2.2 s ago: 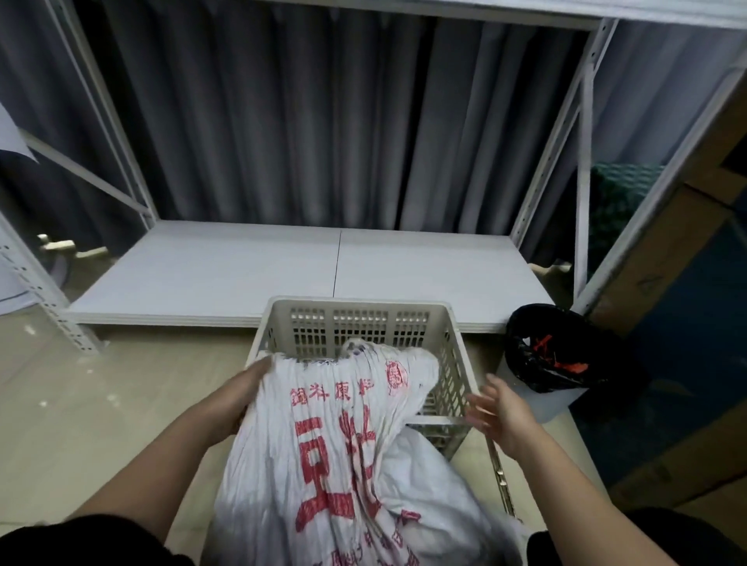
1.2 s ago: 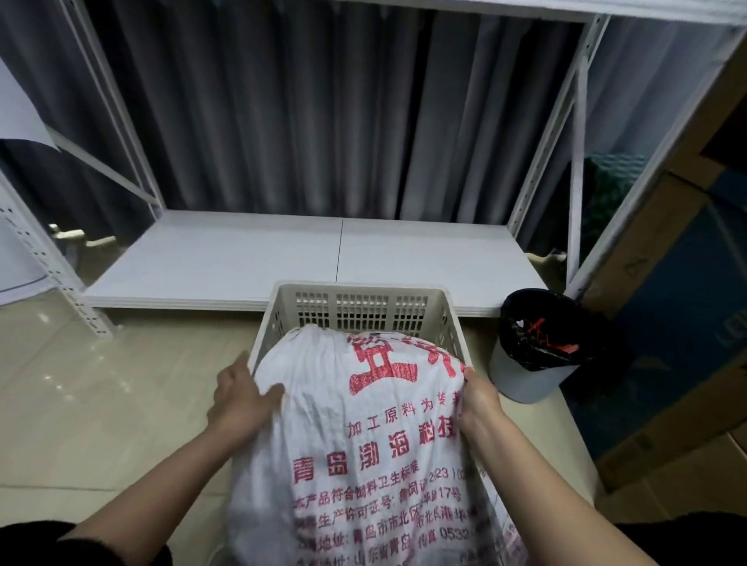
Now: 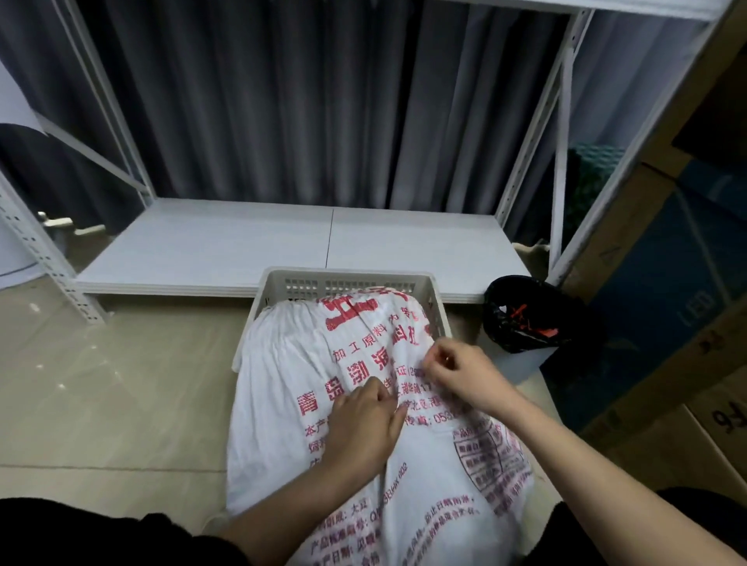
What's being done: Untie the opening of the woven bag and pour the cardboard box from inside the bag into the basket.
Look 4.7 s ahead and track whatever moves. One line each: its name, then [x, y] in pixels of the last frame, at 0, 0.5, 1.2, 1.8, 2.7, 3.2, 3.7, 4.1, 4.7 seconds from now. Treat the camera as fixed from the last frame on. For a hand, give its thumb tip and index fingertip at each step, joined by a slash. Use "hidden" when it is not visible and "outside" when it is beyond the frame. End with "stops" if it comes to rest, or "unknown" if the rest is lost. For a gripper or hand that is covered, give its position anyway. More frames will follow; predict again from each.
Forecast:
white woven bag with red print: [368, 438] [381, 437] [392, 403] [397, 371] [345, 260] [380, 221] [374, 218] [372, 166] [366, 257]
left hand: [408, 399]/[398, 400] [428, 372]/[412, 383] [420, 340]/[408, 302] [386, 223]/[396, 206] [289, 175]/[263, 125] [309, 173]/[288, 115] [257, 79]/[264, 73] [230, 5]/outside [347, 188]/[325, 193]
right hand: [419, 361]/[427, 369] [412, 446]/[419, 468] [427, 267]/[421, 278] [412, 219]/[410, 237] [427, 219]/[439, 227] [467, 74]/[481, 85] [469, 133]/[484, 140] outside [452, 171]/[434, 171]

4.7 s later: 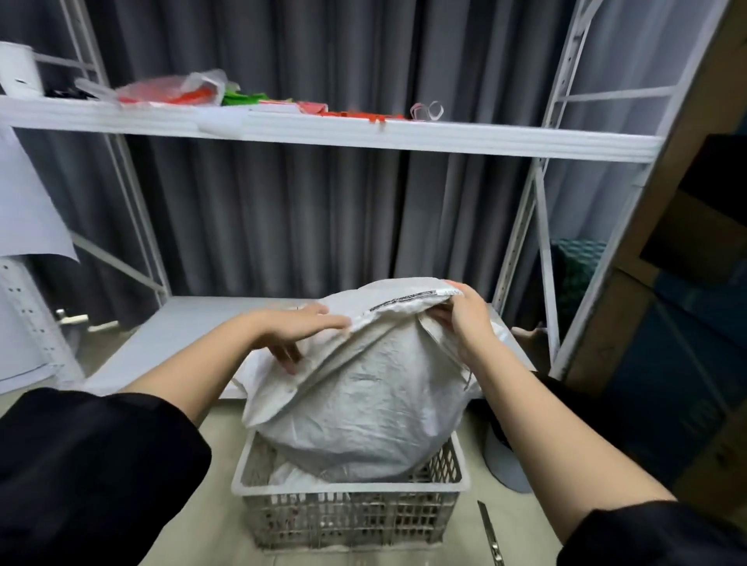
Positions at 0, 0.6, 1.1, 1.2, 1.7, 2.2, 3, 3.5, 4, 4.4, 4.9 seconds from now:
white woven bag with red print: [368, 385] [380, 382] [371, 392] [372, 394] [371, 385] [379, 364] [369, 337] [371, 352] [351, 385] [357, 392] [385, 390]
left hand: [350, 326]/[329, 323] [373, 336]/[356, 301] [372, 344]/[367, 305] [361, 334]/[364, 325] [368, 319]/[378, 312] [327, 336]/[323, 276] [263, 247]/[266, 228] [274, 269]/[270, 249] [311, 287]/[317, 285] [350, 325]/[359, 314] [341, 380]/[334, 304]
right hand: [441, 305]/[426, 303] [435, 301]/[433, 292] [395, 326]/[393, 325] [402, 329]/[389, 331] [401, 345]/[408, 313] [432, 290]/[423, 279] [446, 250]/[440, 233] [458, 267]/[452, 255] [387, 364]/[418, 297] [420, 352]/[425, 334] [408, 346]/[409, 335]

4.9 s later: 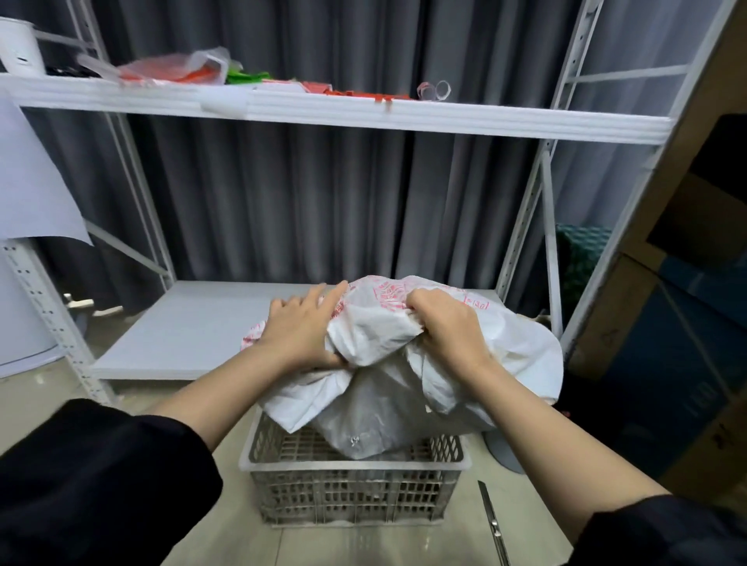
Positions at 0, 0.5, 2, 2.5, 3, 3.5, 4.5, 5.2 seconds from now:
white woven bag with red print: [391, 368] [361, 362] [362, 346] [372, 363] [376, 352] [388, 355] [374, 337] [359, 297]
left hand: [347, 359]/[340, 285] [324, 268]/[327, 273] [319, 221]/[326, 217] [372, 276]/[368, 240] [310, 242]/[318, 241] [375, 293]/[385, 249] [331, 240]/[333, 230] [265, 179]/[272, 167]
right hand: [414, 326]/[415, 314] [455, 373]/[460, 333] [401, 309]/[395, 248] [398, 276]/[403, 261] [439, 259]/[432, 246] [490, 266]/[474, 246] [450, 339]/[486, 254] [446, 218]/[437, 205]

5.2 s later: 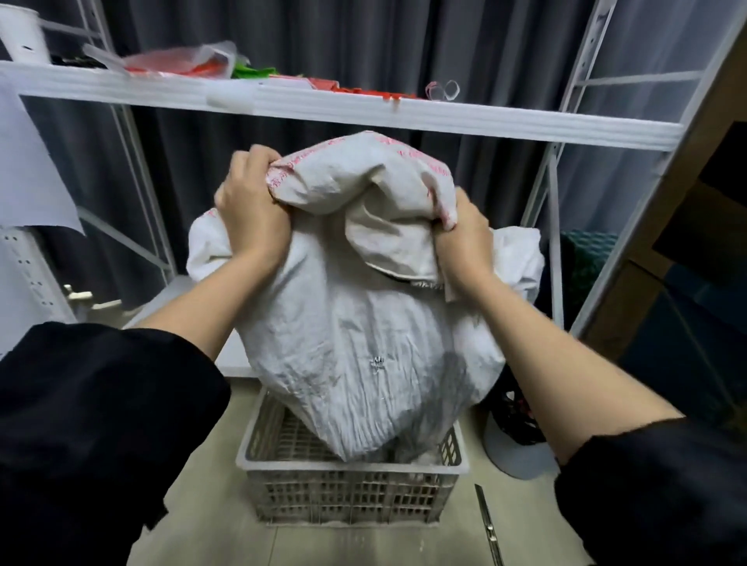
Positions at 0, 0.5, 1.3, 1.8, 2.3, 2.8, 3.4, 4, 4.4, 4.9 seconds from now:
white woven bag with red print: [362, 298] [362, 301] [395, 343] [379, 359] [371, 364] [372, 364] [364, 307] [364, 293] [378, 316] [379, 334]
left hand: [270, 175]/[277, 164] [301, 181]/[312, 158] [386, 338]/[376, 278] [344, 294]/[346, 277] [370, 305]/[378, 292] [328, 375]/[314, 322] [260, 191]/[268, 187] [260, 175]/[269, 158] [330, 251]/[324, 209] [326, 313]/[306, 259]
right hand: [452, 220]/[443, 207] [470, 236]/[461, 225] [461, 240]/[465, 236] [437, 328]/[423, 291] [420, 367]/[433, 287] [447, 308]/[451, 303] [463, 230]/[463, 217] [484, 217]/[485, 197] [499, 236]/[495, 216] [475, 257]/[492, 241]

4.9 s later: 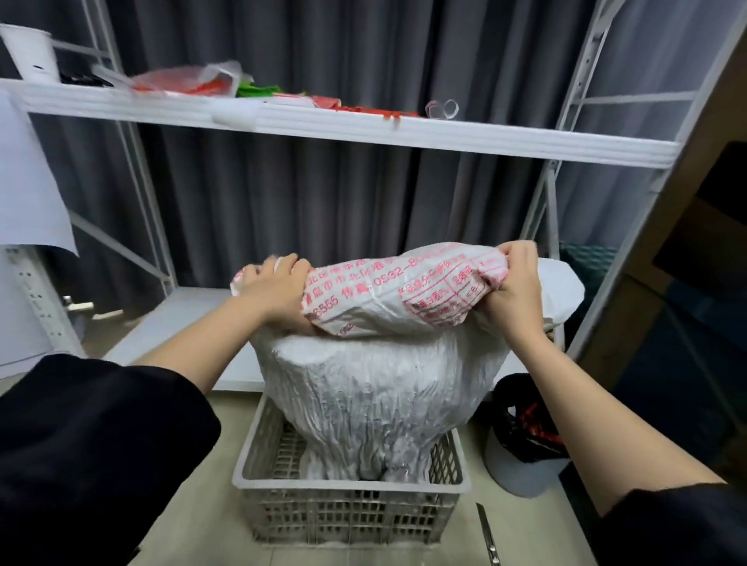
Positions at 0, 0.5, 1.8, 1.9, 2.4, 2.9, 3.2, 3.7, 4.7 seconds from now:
white woven bag with red print: [379, 350] [361, 360] [366, 310] [367, 310] [363, 301] [375, 354] [366, 347] [356, 350] [361, 274]
left hand: [326, 329]/[307, 275] [280, 277]/[284, 273] [301, 216]/[313, 200] [291, 203]/[301, 185] [280, 211]/[293, 175] [300, 326]/[310, 317] [275, 306]/[286, 291] [328, 280]/[324, 229] [275, 169]/[280, 154]
right hand: [475, 274]/[492, 258] [432, 357]/[443, 319] [445, 232]/[447, 222] [446, 219]/[446, 204] [456, 221]/[449, 192] [446, 309]/[427, 301] [411, 344]/[405, 289] [430, 304]/[431, 280] [460, 210]/[460, 167]

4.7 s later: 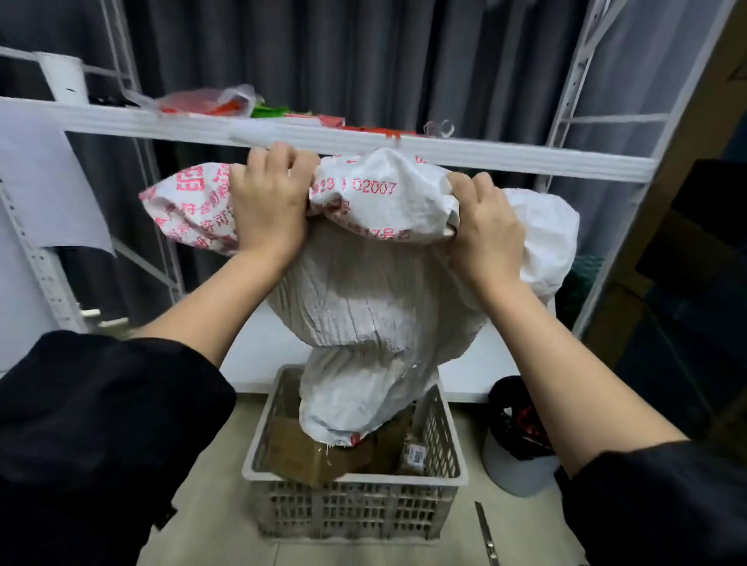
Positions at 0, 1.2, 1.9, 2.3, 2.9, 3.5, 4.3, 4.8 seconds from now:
white woven bag with red print: [368, 274] [387, 306] [389, 305] [378, 284] [357, 276] [281, 245] [159, 304] [83, 341]
left hand: [294, 184]/[299, 171] [288, 216]/[296, 204] [316, 276]/[266, 246] [297, 184]/[270, 187] [304, 240]/[257, 226] [211, 253]/[200, 256] unknown
right hand: [453, 219]/[453, 182] [449, 250]/[445, 217] [486, 241]/[485, 219] [479, 219]/[487, 194] [444, 214]/[458, 177] [382, 207]/[406, 154] unknown

